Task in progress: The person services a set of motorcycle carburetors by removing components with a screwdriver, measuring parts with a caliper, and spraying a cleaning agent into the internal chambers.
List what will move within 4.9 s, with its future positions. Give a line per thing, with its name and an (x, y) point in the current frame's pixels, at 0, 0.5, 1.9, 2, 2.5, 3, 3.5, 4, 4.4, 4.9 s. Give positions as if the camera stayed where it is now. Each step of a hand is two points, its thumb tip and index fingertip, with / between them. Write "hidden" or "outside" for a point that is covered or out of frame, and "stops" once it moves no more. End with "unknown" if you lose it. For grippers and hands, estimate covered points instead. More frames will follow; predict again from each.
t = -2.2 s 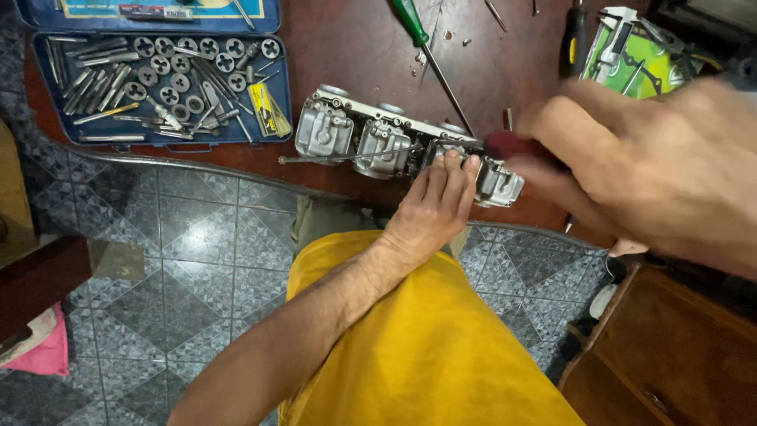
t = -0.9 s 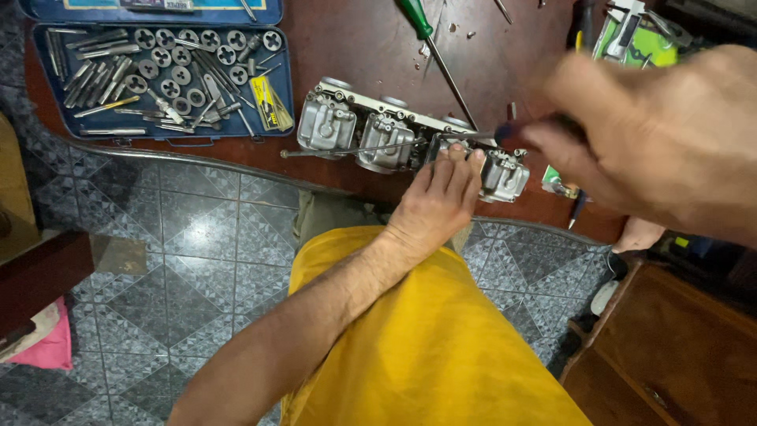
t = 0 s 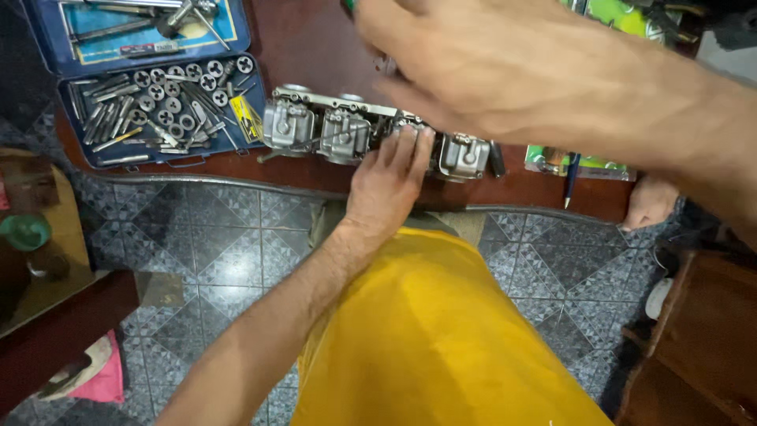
red and blue screwdriver: hidden hidden hidden (735, 72) (572, 39) (543, 122) (446, 178) (431, 185) (568, 177) (529, 136)
left hand: (404, 161)/(424, 130) (410, 153)/(429, 144) (424, 132)/(424, 137) (421, 140)/(424, 138) (408, 175)/(420, 141) (410, 175)/(423, 142) (425, 178)/(426, 146) (423, 178)/(425, 147) (413, 154)/(427, 135) (419, 161)/(434, 146)
right hand: (409, 57)/(404, 44) (352, 78)/(331, 55) unknown

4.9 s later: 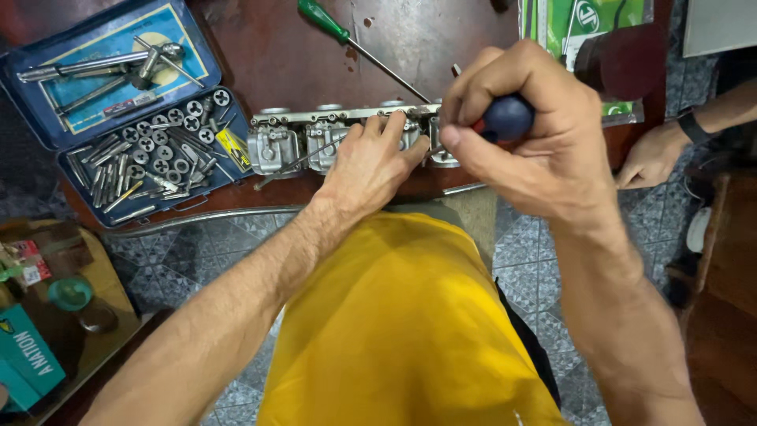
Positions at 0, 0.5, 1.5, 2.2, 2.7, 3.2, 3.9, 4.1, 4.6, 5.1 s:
red and blue screwdriver: (491, 122) (482, 130) (453, 155) (458, 147) (459, 151) (451, 153) (472, 159) (458, 161) (459, 170) (467, 151)
left hand: (405, 155)/(417, 137) (404, 155)/(419, 134) (398, 158)/(413, 143) (403, 155)/(412, 143) (399, 154)/(409, 144) (409, 154)/(413, 152) (397, 152)/(425, 136) (401, 154)/(420, 142) (434, 164)/(427, 145) (428, 158)/(417, 158)
right hand: (439, 122)/(477, 118) (431, 129)/(465, 125) (469, 159)/(457, 110) (478, 165)/(452, 95) (481, 158)/(465, 109) (471, 181)/(451, 134) (496, 127)/(518, 105) (470, 149)/(491, 124) (470, 166)/(461, 145) (508, 179)/(477, 99)

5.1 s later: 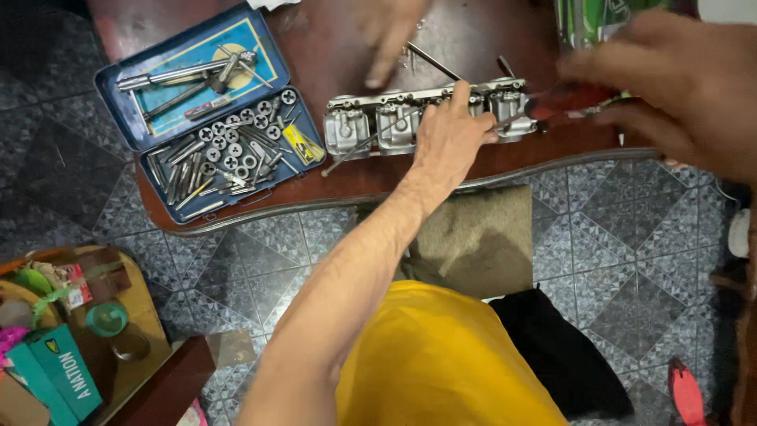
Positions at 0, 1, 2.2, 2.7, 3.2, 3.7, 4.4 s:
red and blue screwdriver: (556, 105) (556, 107) (555, 106) (549, 122) (536, 115) (547, 103) (486, 53)
left hand: (497, 136)/(485, 138) (490, 139)/(485, 134) (490, 136)/(481, 129) (465, 140)/(485, 110) (474, 142)/(481, 110) (487, 132)/(497, 97) (424, 97)/(436, 98)
right hand: (599, 127)/(568, 53) (612, 106)/(589, 73) (575, 111)/(615, 82) (554, 111)/(617, 96) (534, 125)/(564, 110) (550, 112)/(583, 84) (496, 58)/(505, 38)

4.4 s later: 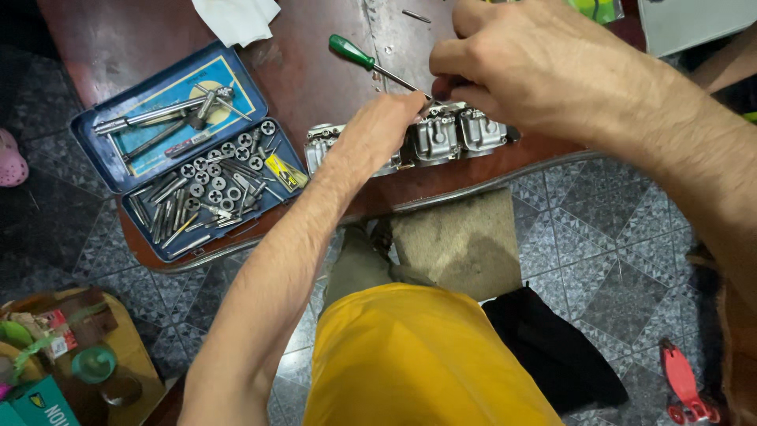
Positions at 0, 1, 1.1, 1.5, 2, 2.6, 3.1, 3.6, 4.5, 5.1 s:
red and blue screwdriver: (445, 88) (442, 85) (441, 85) (440, 87) (446, 75) (481, 93) (481, 72) (521, 131) (521, 134) (522, 142)
left hand: (395, 124)/(406, 124) (398, 124)/(410, 122) (400, 121)/(410, 121) (400, 123)/(408, 121) (364, 181)/(338, 125) (367, 184)/(340, 122) (369, 181)/(342, 121) (448, 150)/(473, 135) (470, 152)/(471, 150) (452, 159)/(438, 113)
right hand: (455, 92)/(461, 74) (441, 89)/(466, 70) (441, 86)/(468, 69) (451, 89)/(467, 65) (464, 88)/(470, 69) (517, 90)/(496, 61) (488, 90)/(480, 82) (552, 138)/(536, 107) (510, 146)/(573, 124) (549, 145)/(571, 137)

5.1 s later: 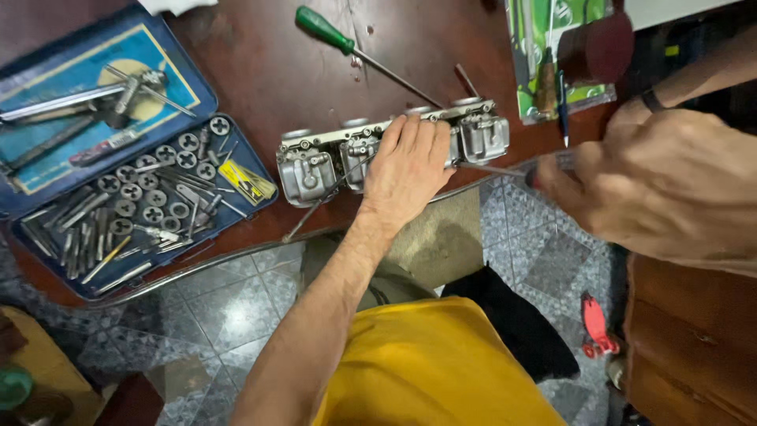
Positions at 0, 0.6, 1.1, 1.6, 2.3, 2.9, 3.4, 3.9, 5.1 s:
red and blue screwdriver: (544, 179) (569, 168) (485, 128) (482, 125) (477, 119) (487, 104) (600, 165) (592, 274) (500, 239)
left hand: (448, 174)/(439, 129) (449, 190)/(444, 119) (418, 138)/(426, 135) (421, 134)/(425, 131) (423, 139)/(425, 138) (408, 147)/(413, 140) (381, 168)/(355, 125) (353, 201)/(330, 142) (356, 202)/(331, 145)
right hand: (576, 187)/(601, 180) (595, 204)/(578, 154) (522, 111)/(545, 120) (508, 91)/(520, 107) (487, 136)/(529, 100) (527, 95)/(566, 92) (605, 217)/(605, 163) (583, 306)/(580, 268) (496, 256)/(484, 246)

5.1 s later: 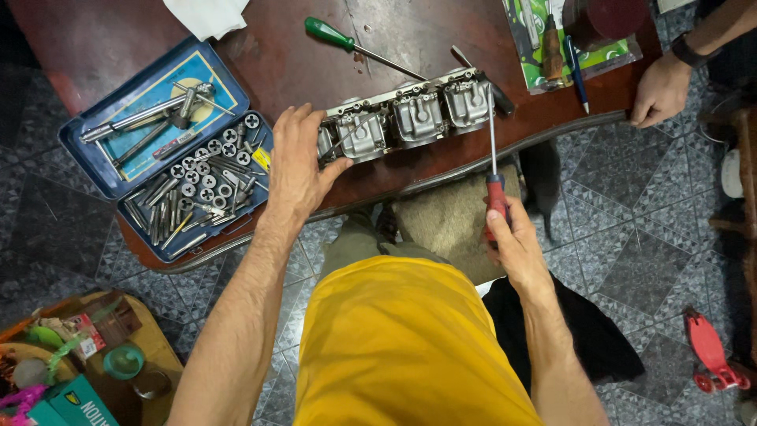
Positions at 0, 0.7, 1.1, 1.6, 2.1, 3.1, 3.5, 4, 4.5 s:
red and blue screwdriver: (496, 194) (494, 194) (460, 208) (528, 204) (487, 183) (558, 153) (417, 113) (316, 47) (286, 35)
left hand: (352, 164)/(324, 113) (351, 163)/(321, 112) (346, 167)/(338, 162) (416, 175)/(422, 167) (419, 126)/(423, 126) (363, 67)/(374, 49) (285, 162)/(289, 143) (318, 108)/(330, 90) (326, 105)/(333, 99)
right hand: (492, 211)/(483, 204) (488, 211)/(482, 207) (466, 231)/(464, 215) (530, 238)/(562, 204) (501, 214)/(490, 195) (555, 190)/(616, 162) (419, 161)/(445, 91) (312, 78)/(325, 5) (302, 59)/outside

